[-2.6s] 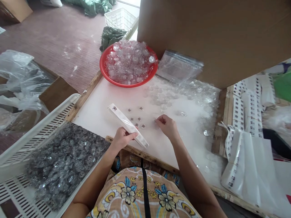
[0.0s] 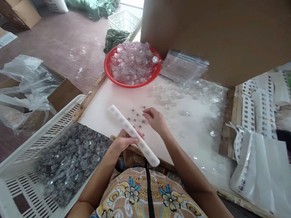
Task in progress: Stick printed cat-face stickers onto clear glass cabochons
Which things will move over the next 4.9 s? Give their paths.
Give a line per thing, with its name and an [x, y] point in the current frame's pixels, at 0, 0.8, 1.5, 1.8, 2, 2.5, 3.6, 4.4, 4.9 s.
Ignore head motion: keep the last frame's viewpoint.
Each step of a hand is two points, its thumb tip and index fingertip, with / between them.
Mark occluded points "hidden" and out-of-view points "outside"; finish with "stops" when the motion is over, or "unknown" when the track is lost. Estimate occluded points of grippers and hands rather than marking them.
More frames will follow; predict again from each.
white cat-face sticker sheet: [133, 134] [133, 122] [147, 118] [145, 118] [148, 118] [149, 118] [134, 124] [128, 117] [129, 118]
blank white backing paper strip: hidden hidden [156, 106] [280, 149] [279, 159] [275, 167] stops
small cat-face sticker: hidden hidden hidden [197, 142] [204, 141] [204, 135] [177, 131] [185, 127] [173, 125]
small cat-face sticker: hidden hidden hidden [166, 135] [169, 133] [169, 129] [156, 131] [148, 124] [149, 125]
small cat-face sticker: hidden hidden hidden [163, 131] [167, 130] [165, 126] [152, 129] [144, 122] [144, 123]
left hand: [137, 139]/[138, 136] [147, 129]/[146, 124] [163, 130]/[158, 122] [162, 129]/[158, 122] [164, 127]/[160, 121] [162, 124]/[157, 118] [149, 128]/[145, 123] [142, 120]/[137, 116] [142, 121]/[137, 116]
right hand: [145, 114]/[144, 113] [146, 128]/[148, 125] [178, 122]/[177, 124] outside [281, 176]/[278, 177] [196, 136]/[193, 131] [163, 132]/[163, 133] [173, 126]/[175, 129] [165, 126]/[164, 126]

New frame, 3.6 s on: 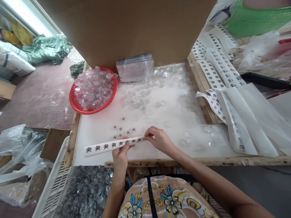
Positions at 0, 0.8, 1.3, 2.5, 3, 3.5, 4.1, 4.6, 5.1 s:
white cat-face sticker sheet: [115, 145] [106, 143] [107, 143] [115, 140] [111, 142] [113, 141] [114, 139] [116, 142] [113, 141]
small cat-face sticker: [145, 137] [149, 129] [144, 130] hidden [138, 132] stops
small cat-face sticker: [139, 140] [129, 137] [127, 139] [136, 137] [155, 127] [146, 132] hidden hidden [141, 139]
small cat-face sticker: [133, 141] [123, 138] [124, 139] [131, 138] [127, 138] [129, 138] [131, 138] [133, 138] [151, 126]
left hand: [128, 142]/[126, 138] [119, 139]/[116, 136] [119, 140]/[116, 136] [126, 137]/[124, 134] [122, 139]/[119, 136] [124, 139]/[121, 135] [126, 138]/[124, 135] [131, 140]/[129, 135] [125, 139]/[123, 135]
right hand: [146, 137]/[146, 138] [151, 127]/[154, 128] [147, 128]/[146, 130] [139, 135]/[137, 137] [159, 125]/[160, 126] [150, 130]/[147, 130] [154, 130]/[152, 129] [138, 138]/[136, 138] [151, 127]/[152, 128]

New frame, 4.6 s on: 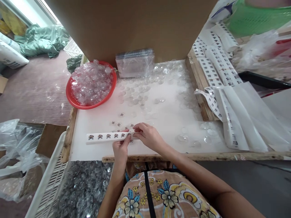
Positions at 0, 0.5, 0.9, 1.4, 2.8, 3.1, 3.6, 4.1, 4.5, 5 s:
white cat-face sticker sheet: [115, 137] [111, 136] [111, 138] [117, 135] [122, 135] [121, 134] [123, 136] [123, 134] [123, 134] [123, 136]
small cat-face sticker: [132, 133] [149, 121] [149, 123] hidden [150, 133] stops
small cat-face sticker: [122, 133] [121, 133] [121, 136] [126, 134] [156, 114] [155, 115] [155, 120] [155, 127] stops
small cat-face sticker: [116, 136] [115, 135] [115, 136] [120, 134] [126, 134] [126, 134] [129, 136] [130, 134] [130, 135] [149, 116]
left hand: [130, 135]/[128, 130] [124, 134]/[121, 130] [123, 136]/[121, 132] [128, 135]/[126, 130] [133, 138]/[131, 133] [133, 138]/[131, 133] [137, 139]/[135, 135] [137, 137]/[137, 138] [137, 137]/[137, 134] [135, 140]/[133, 136]
right hand: [136, 133]/[135, 133] [150, 122]/[151, 124] [152, 122]/[150, 123] [150, 126]/[148, 127] [158, 114]/[160, 115] [157, 115]/[158, 116] [153, 123]/[151, 121] [133, 134]/[132, 136] [133, 135]/[134, 136] [152, 116]/[153, 117]

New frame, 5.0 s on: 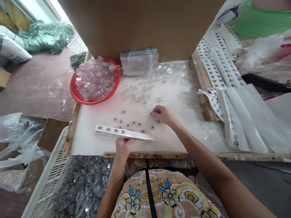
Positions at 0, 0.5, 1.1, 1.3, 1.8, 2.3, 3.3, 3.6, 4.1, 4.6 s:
small cat-face sticker: [151, 114] [152, 117] [152, 122] stops
left hand: [136, 137]/[134, 132] [136, 136]/[135, 132] [137, 137]/[136, 134] [137, 137]/[136, 133] [137, 136]/[136, 132] [137, 136]/[135, 132] [138, 138]/[137, 134] [138, 136]/[137, 136] [139, 136]/[138, 134] [135, 136]/[135, 140]
right hand: [153, 114]/[154, 115] [154, 119]/[152, 117] [146, 112]/[143, 111] [147, 114]/[148, 112] [154, 109]/[150, 107] [163, 116]/[155, 113] [137, 113]/[134, 114] [128, 132]/[127, 132] [129, 133]/[129, 133] [128, 132]/[127, 136]

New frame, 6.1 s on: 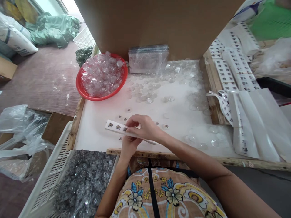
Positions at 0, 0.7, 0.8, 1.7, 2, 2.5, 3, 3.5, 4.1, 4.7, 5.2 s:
white cat-face sticker sheet: [130, 131] [129, 130] [129, 129] [131, 132] [134, 131] [134, 130] [136, 129] [136, 129] [134, 129] [135, 131] [131, 130]
right hand: [129, 128]/[128, 125] [130, 128]/[129, 131] [133, 125]/[132, 128] [155, 111]/[153, 108] [132, 120]/[131, 116] [133, 125]/[133, 128] [169, 114]/[172, 115] [160, 117]/[160, 114] [163, 103]/[160, 101] [160, 110]/[159, 111] [127, 125]/[124, 122]

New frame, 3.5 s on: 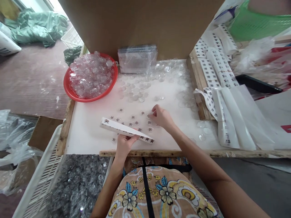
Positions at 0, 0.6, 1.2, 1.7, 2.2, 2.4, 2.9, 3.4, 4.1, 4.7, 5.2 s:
white cat-face sticker sheet: [127, 130] [126, 130] [126, 131] [121, 131] [127, 131] [128, 131] [129, 132] [131, 138] [114, 145] [134, 136] [126, 132]
right hand: [151, 116]/[151, 114] [153, 102]/[150, 101] [151, 110]/[150, 110] [117, 127]/[114, 124] [126, 119]/[126, 120] [152, 102]/[155, 105] [155, 107]/[156, 108] [156, 118]/[154, 120] [146, 131]/[146, 130] [134, 127]/[129, 124] [140, 130]/[134, 132]

